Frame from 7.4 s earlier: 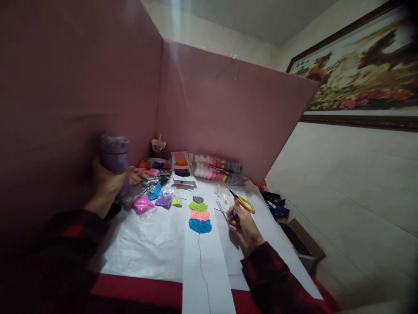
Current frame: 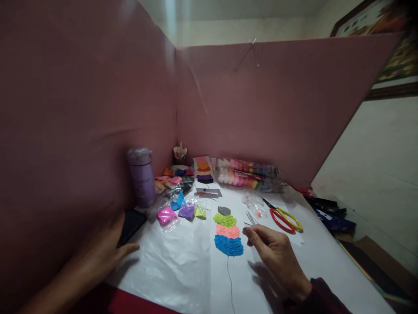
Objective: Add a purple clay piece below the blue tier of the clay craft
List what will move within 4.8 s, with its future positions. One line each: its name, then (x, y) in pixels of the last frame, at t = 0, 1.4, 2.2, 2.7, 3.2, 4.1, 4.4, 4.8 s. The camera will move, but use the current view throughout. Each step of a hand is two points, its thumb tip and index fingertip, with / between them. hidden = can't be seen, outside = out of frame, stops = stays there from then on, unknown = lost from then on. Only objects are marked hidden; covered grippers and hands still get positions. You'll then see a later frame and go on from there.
small purple clay piece: hidden (238, 224) (234, 223) (236, 226) (241, 230) (238, 231) (238, 233) (238, 236)
right hand: (246, 227)/(248, 242) (243, 232)/(240, 224) (245, 238)/(234, 221) (246, 232)/(239, 226) (244, 235)/(240, 230) (238, 238)/(237, 230) (242, 238)/(238, 234) (240, 240)/(235, 235)

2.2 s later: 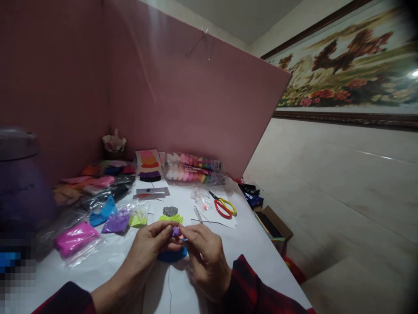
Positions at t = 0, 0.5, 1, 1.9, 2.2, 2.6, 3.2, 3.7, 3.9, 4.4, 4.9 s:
small purple clay piece: (176, 231) (179, 233) (184, 236) (181, 238) (180, 241) (180, 245) (183, 240) stops
left hand: (182, 225)/(180, 224) (185, 231)/(183, 227) (185, 231)/(185, 233) (184, 234)/(180, 231) (188, 238)/(182, 241) (184, 238)/(180, 237) (185, 238)/(183, 237) (185, 237)/(182, 237) (186, 236)/(186, 232) (186, 235)/(184, 237) (185, 238)/(185, 233)
right hand: (187, 245)/(175, 230) (189, 238)/(181, 233) (187, 242)/(182, 237) (180, 247)/(180, 237) (185, 246)/(180, 242) (182, 249)/(177, 246) (186, 244)/(182, 242) (186, 244)/(183, 240) (187, 243)/(183, 242) (185, 244)/(182, 239) (185, 244)/(181, 239)

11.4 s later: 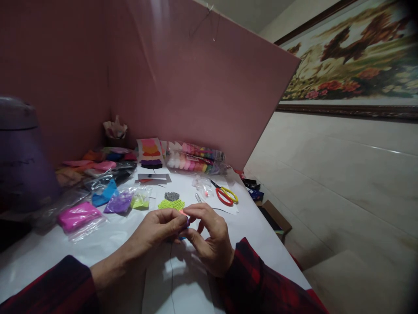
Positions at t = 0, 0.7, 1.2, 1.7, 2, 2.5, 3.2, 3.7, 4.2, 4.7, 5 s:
small purple clay piece: (187, 221) (186, 222) (187, 219) (188, 221) (186, 222) (184, 225) (193, 241) (202, 243) (201, 226) (187, 231) (184, 237)
left hand: (189, 215)/(184, 231) (187, 210)/(187, 229) (188, 213)/(186, 237) (189, 214)/(189, 234) (186, 212)/(187, 232) (185, 211)/(187, 233) (157, 194)/(159, 200) (161, 204)/(161, 207) (161, 201)/(163, 199) (164, 199)/(166, 202) (165, 201)/(167, 204)
right hand: (186, 228)/(182, 217) (185, 229)/(180, 218) (184, 227)/(183, 215) (186, 226)/(183, 218) (182, 228)/(182, 219) (181, 230)/(180, 219) (192, 242)/(188, 241) (202, 243)/(199, 248) (201, 226)/(197, 227) (188, 235)/(185, 236) (188, 239)/(184, 236)

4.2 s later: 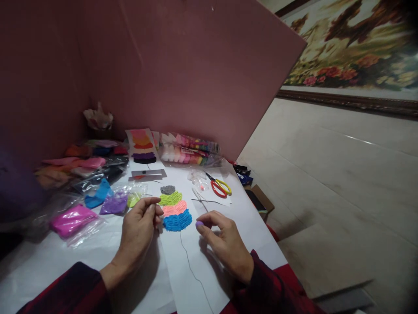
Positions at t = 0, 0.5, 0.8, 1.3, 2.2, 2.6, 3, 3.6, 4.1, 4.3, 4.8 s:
small purple clay piece: (199, 225) (186, 230) (184, 234) (180, 238) (179, 238) (180, 239) stops
left hand: (159, 203)/(161, 200) (162, 201)/(164, 202) (163, 202)/(165, 204) (164, 203)/(166, 205) (164, 201)/(166, 209) (165, 202)/(166, 210) (165, 203)/(166, 213) (166, 203)/(167, 213) (167, 204)/(168, 214) (168, 204)/(168, 214) (162, 201)/(166, 205)
right hand: (199, 225)/(196, 225) (187, 233)/(185, 234) (187, 236)/(183, 234) (183, 239)/(178, 239) (191, 248)/(177, 234) (188, 250)/(178, 234) (186, 253)/(176, 236) (187, 253)/(176, 234) (188, 253)/(177, 238) (188, 253)/(177, 238) (210, 211)/(206, 209)

